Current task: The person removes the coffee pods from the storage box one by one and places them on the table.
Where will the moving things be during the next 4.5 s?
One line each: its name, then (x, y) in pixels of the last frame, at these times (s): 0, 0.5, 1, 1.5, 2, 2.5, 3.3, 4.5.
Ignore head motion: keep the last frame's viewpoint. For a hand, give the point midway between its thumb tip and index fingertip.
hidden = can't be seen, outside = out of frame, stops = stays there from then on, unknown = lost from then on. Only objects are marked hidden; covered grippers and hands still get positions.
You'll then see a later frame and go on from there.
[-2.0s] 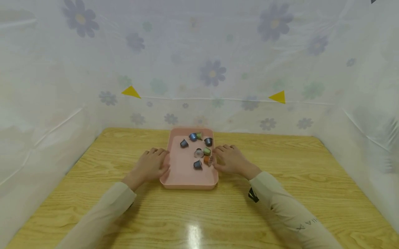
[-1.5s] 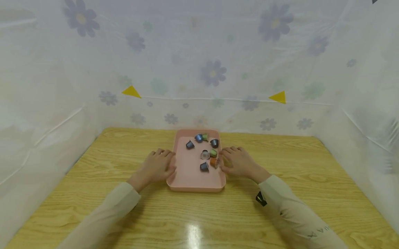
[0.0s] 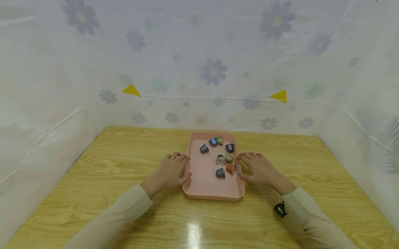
orange coffee pod: (230, 168) (230, 168) (230, 168) (230, 168) (230, 168) (230, 169) (230, 168) (235, 158)
right hand: (239, 166) (238, 167) (236, 164) (234, 168) (231, 169) (231, 169) (231, 169) (234, 158)

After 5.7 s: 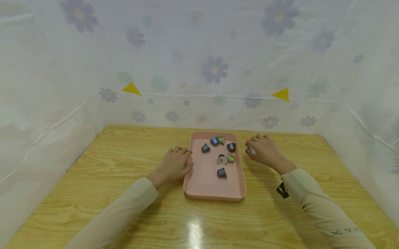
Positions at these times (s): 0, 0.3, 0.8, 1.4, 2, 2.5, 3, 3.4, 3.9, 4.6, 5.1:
right hand: (249, 151) (251, 152) (251, 153) (249, 153) (248, 153) (248, 150) (244, 150) (238, 153) (233, 157) (230, 157) (228, 158)

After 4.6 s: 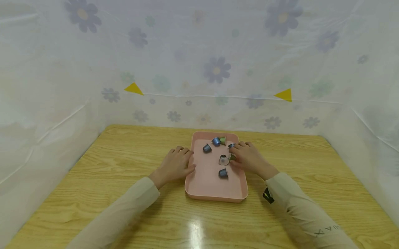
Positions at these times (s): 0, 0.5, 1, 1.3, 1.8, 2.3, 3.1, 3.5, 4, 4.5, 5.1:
green coffee pod: (232, 158) (231, 158) (231, 158) (231, 158) (231, 158) (231, 158) (232, 154) (234, 150) (238, 145) (245, 146) (253, 145)
right hand: (232, 158) (230, 158) (229, 160) (229, 160) (230, 160) (230, 159) (232, 154) (235, 150) (239, 147) (245, 146) (254, 146)

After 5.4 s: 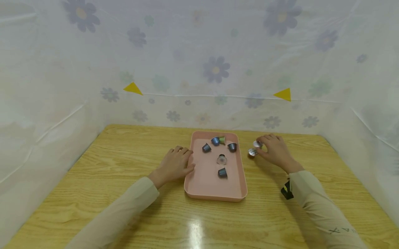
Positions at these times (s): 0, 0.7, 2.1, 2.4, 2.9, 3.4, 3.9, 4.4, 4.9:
green coffee pod: (257, 145) (263, 149) (267, 152) stops
right hand: (258, 146) (264, 150) (268, 153) (268, 152) (266, 149) (261, 150) (250, 153) (243, 154) (237, 154)

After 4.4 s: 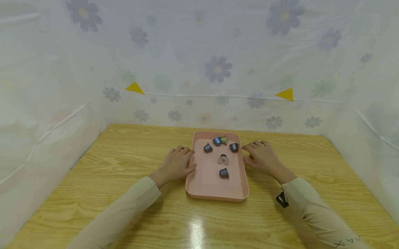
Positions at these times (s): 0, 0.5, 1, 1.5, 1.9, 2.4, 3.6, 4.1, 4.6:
right hand: (244, 154) (238, 154) (232, 156) (228, 158) (226, 158) (224, 159) (223, 161) (223, 159) (225, 157)

